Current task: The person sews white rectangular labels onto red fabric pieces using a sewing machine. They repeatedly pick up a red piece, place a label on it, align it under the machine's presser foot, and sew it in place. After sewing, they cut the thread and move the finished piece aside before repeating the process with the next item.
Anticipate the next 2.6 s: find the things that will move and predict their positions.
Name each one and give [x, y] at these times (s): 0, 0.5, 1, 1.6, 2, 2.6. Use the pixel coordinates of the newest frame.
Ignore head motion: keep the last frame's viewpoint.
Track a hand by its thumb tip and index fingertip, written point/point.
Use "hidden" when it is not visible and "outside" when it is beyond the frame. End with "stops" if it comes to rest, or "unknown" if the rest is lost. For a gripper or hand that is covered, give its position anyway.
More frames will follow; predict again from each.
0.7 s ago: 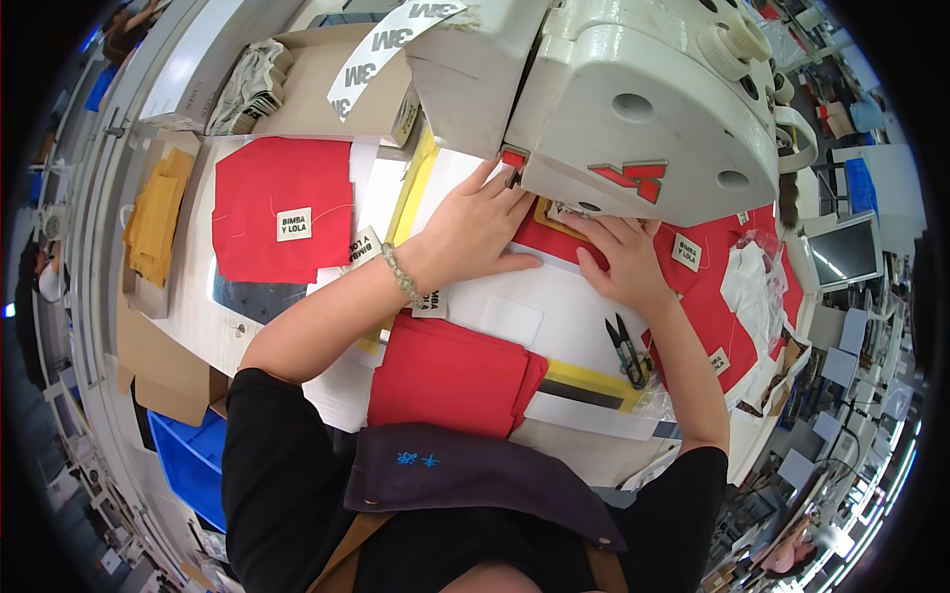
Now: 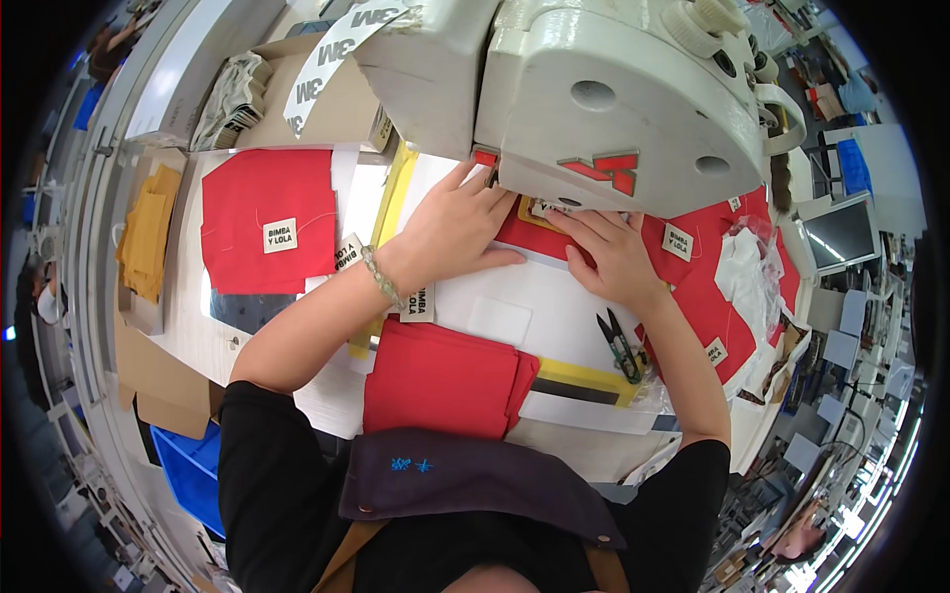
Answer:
white rectangular label with black lettering: [555, 209] [545, 213] [539, 202] hidden hidden [530, 200]
left hand: [518, 256]/[511, 185] [518, 260]/[510, 190] [514, 240]/[506, 174] [509, 233]/[500, 183] [500, 241]/[483, 191] [482, 221]/[485, 183]
right hand: [574, 249]/[551, 218] [568, 251]/[549, 221] [566, 235]/[549, 203] [574, 232]/[561, 203] [577, 250]/[564, 228] [559, 267]/[552, 239]

